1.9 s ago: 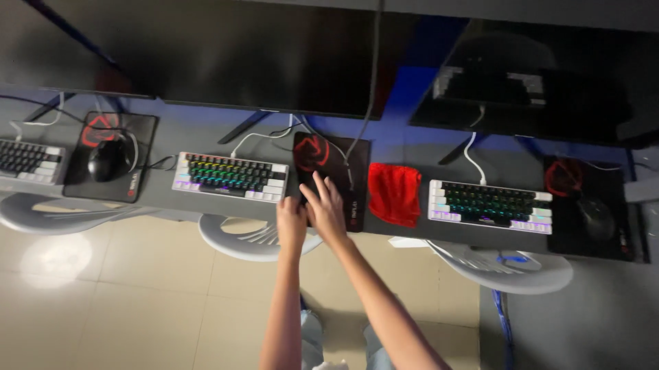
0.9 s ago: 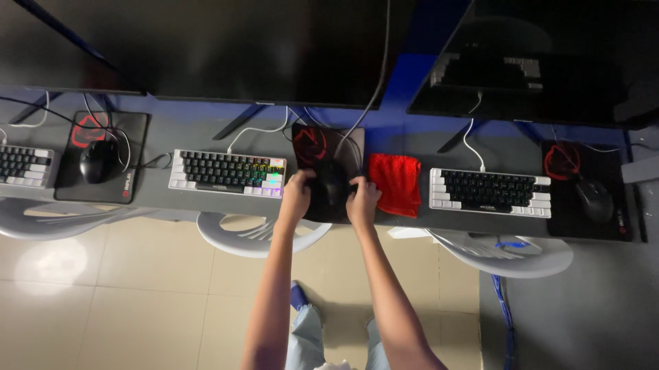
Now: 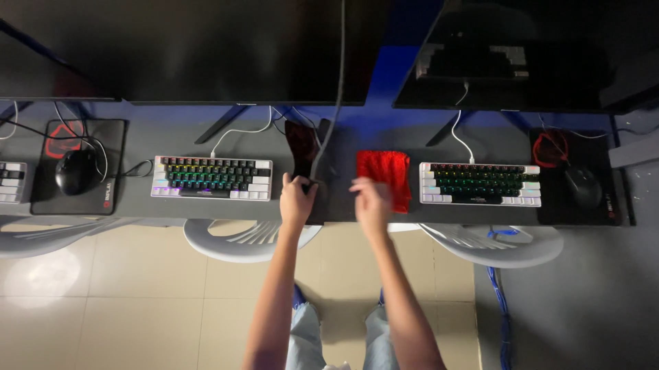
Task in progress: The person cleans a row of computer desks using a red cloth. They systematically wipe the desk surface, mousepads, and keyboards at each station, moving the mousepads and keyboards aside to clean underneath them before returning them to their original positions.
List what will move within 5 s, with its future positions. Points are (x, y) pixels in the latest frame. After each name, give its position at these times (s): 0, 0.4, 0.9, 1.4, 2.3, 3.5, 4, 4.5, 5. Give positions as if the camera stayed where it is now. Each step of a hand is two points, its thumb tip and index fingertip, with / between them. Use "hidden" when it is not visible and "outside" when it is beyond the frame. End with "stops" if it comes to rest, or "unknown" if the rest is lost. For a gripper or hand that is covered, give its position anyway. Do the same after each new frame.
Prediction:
red cloth: (384, 178) (341, 153) (322, 194) (282, 114) (312, 207) (382, 214) (381, 215) (381, 218) (342, 254)
black mousepad with red logo: (308, 168) (290, 173) (268, 176) (253, 175) (274, 211) (311, 158) (318, 161) (324, 171) (324, 171)
black wired mouse: (307, 186) (284, 195) (261, 201) (240, 206) (260, 241) (315, 179) (314, 179) (323, 175) (323, 175)
left hand: (315, 185)/(306, 183) (297, 193)/(286, 189) (274, 195)/(263, 196) (251, 200)/(242, 200) (273, 235)/(263, 236) (325, 175)/(315, 175) (327, 179)/(318, 179) (294, 203)/(287, 186) (232, 214)/(228, 205)
right hand: (362, 194)/(355, 187) (322, 170)/(334, 146) (315, 217)/(315, 195) (283, 129)/(282, 120) (303, 222)/(302, 204) (374, 230)/(379, 212) (373, 231)/(378, 212) (372, 230)/(377, 215) (346, 257)/(348, 249)

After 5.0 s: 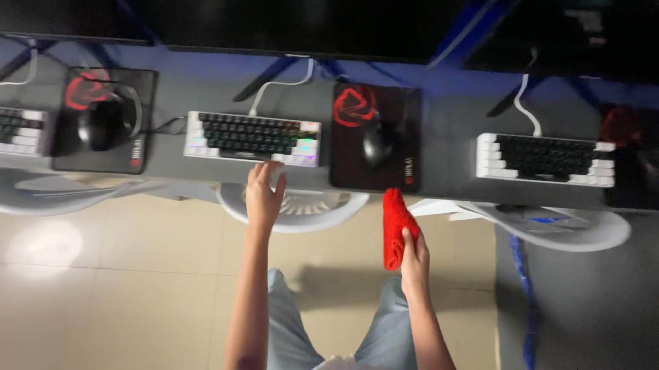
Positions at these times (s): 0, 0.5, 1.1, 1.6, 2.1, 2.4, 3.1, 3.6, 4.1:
red cloth: (397, 228) (316, 198) (294, 173) (263, 110) (280, 74) (212, 105) (268, 95) (284, 179) (206, 202)
white and black backlit keyboard: (252, 139) (258, 136) (253, 121) (251, 134) (254, 135) (248, 134) (248, 136) (254, 136) (274, 140)
left hand: (282, 176)/(280, 166) (233, 168)/(213, 113) (217, 161)/(183, 112) (206, 166)/(171, 113) (207, 164)/(176, 111) (206, 166)/(171, 115) (205, 169)/(170, 118) (212, 169)/(176, 117) (233, 162)/(211, 111)
right hand: (407, 231)/(405, 222) (330, 206)/(334, 192) (283, 187)/(296, 175) (248, 155)/(258, 135) (259, 63)/(270, 51) (251, 85)/(259, 72) (233, 134)/(240, 120) (262, 171)/(274, 155) (180, 204)/(179, 190)

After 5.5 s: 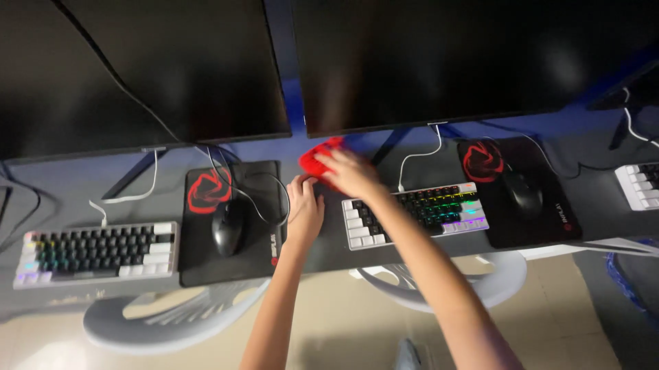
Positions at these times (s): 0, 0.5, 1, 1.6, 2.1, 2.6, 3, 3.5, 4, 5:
red cloth: (323, 160) (297, 150) (306, 143) (301, 152) (306, 224) (306, 238) (306, 238) (306, 238) (269, 164) (203, 153)
black mousepad with red logo: (232, 223) (232, 223) (232, 223) (232, 223) (232, 223) (241, 222) (247, 219) (235, 218) (219, 206) (191, 230)
left hand: (321, 198)/(312, 182) (290, 190)/(288, 170) (264, 188)/(264, 180) (251, 224)/(226, 197) (241, 225)/(200, 207) (234, 218)/(206, 210) (230, 226)/(206, 217) (222, 224)/(207, 215) (200, 211)/(179, 216) (159, 233)/(139, 238)
right hand: (325, 174)/(319, 154) (287, 149)/(288, 140) (281, 119)/(294, 107) (287, 149)/(295, 136) (293, 230)/(298, 208) (250, 275)/(260, 251) (250, 255)/(248, 234) (229, 259)/(225, 243) (249, 175)/(245, 153) (181, 160)/(173, 141)

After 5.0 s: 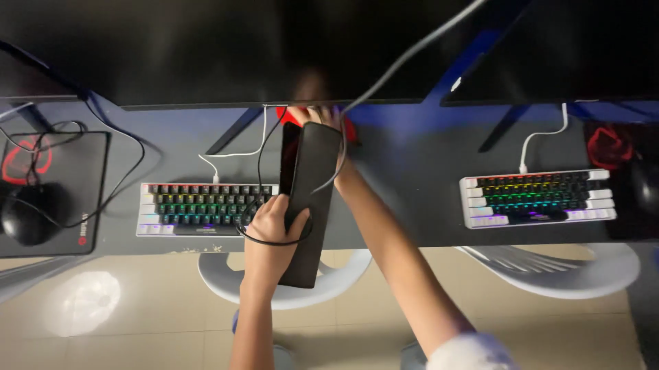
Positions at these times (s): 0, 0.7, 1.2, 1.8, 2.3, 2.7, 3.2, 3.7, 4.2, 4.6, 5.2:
red cloth: (321, 121) (349, 151) (396, 149) (420, 242) (442, 225) (435, 183) (441, 229) (415, 265) (391, 290) (411, 297) (409, 318)
black mousepad with red logo: (308, 203) (304, 205) (339, 208) (369, 184) (354, 179) (368, 185) (355, 190) stops
black wired mouse: hidden hidden hidden hidden hidden (368, 197) (354, 198) (354, 198) (362, 199) (364, 189) (364, 189)
left hand: (306, 211)/(286, 215) (302, 212)/(284, 212) (343, 214)/(325, 214) (379, 188)/(366, 188) (369, 187)/(356, 186) (350, 191)/(348, 185) (317, 206)/(323, 189) (315, 202)/(319, 184) (362, 260)/(369, 224) (351, 253)/(369, 235) (350, 253)/(369, 236)
right hand: (298, 127)/(293, 105) (313, 161)/(315, 137) (382, 158)/(388, 135) (408, 264)/(407, 242) (434, 246)/(446, 223) (413, 189)/(419, 170) (433, 230)/(440, 212) (418, 272)/(425, 252) (390, 297)/(392, 276) (410, 309)/(413, 285) (412, 329)/(414, 305)

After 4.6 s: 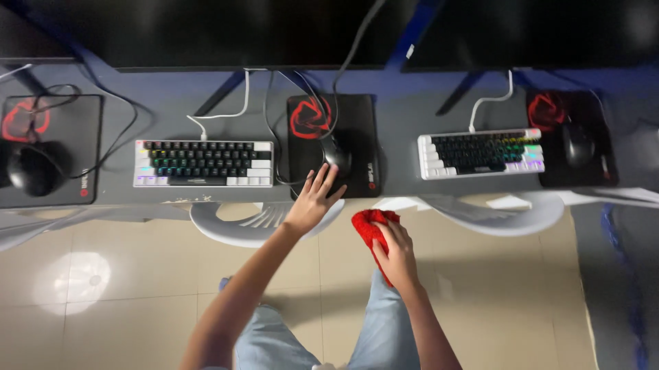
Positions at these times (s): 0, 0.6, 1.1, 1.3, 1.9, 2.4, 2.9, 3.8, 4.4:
red cloth: (377, 235) (376, 252) (377, 241) (379, 241) (358, 250) (271, 228) (245, 210) (254, 95) (229, 130)
white and black backlit keyboard: (204, 163) (204, 163) (204, 163) (204, 163) (204, 163) (209, 166) (212, 154) (207, 168) (184, 159)
left hand: (328, 201)/(343, 185) (328, 202)/(343, 186) (326, 197)/(341, 184) (328, 199)/(338, 190) (324, 214)/(325, 203) (188, 198)/(161, 145) (174, 192)/(139, 144) (157, 198)/(123, 144) (139, 193)/(96, 141)
right hand: (375, 242)/(377, 223) (376, 258)/(378, 239) (377, 246)/(379, 228) (379, 247)/(381, 228) (361, 249)/(361, 231) (277, 225)/(282, 207) (236, 217)/(237, 200) (236, 89)/(245, 67) (218, 154)/(224, 138)

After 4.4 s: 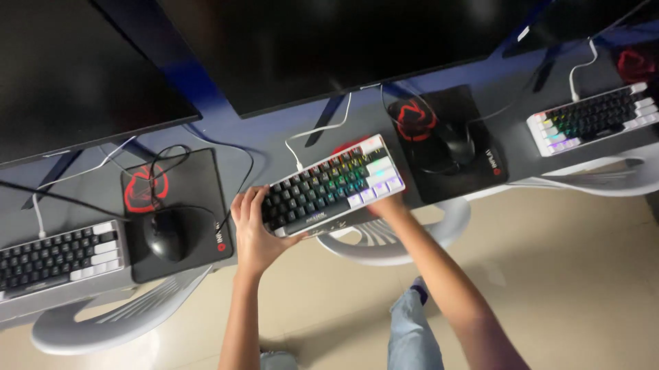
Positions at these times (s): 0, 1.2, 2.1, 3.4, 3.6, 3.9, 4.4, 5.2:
red cloth: (355, 150) (420, 256) (329, 115) (233, 128) (228, 156) (225, 203) (231, 224) (231, 224)
white and black backlit keyboard: (328, 188) (355, 186) (344, 189) stops
black wired mouse: (165, 234) (165, 234) (165, 234) (165, 234) (165, 234) (165, 234) (165, 234) (176, 244)
left hand: (304, 232)/(265, 187) (330, 219)/(308, 175) (249, 174)/(241, 154) (214, 228)/(176, 201) (203, 231)/(177, 209) (158, 285)/(159, 273) (141, 269)/(113, 267) (140, 259)/(140, 230)
right hand: (351, 176)/(349, 160) (422, 252)/(431, 234) (291, 101)/(298, 84) (221, 134)/(218, 114) (215, 164)/(213, 143) (214, 217)/(208, 195) (220, 239)/(213, 215) (221, 240)/(214, 216)

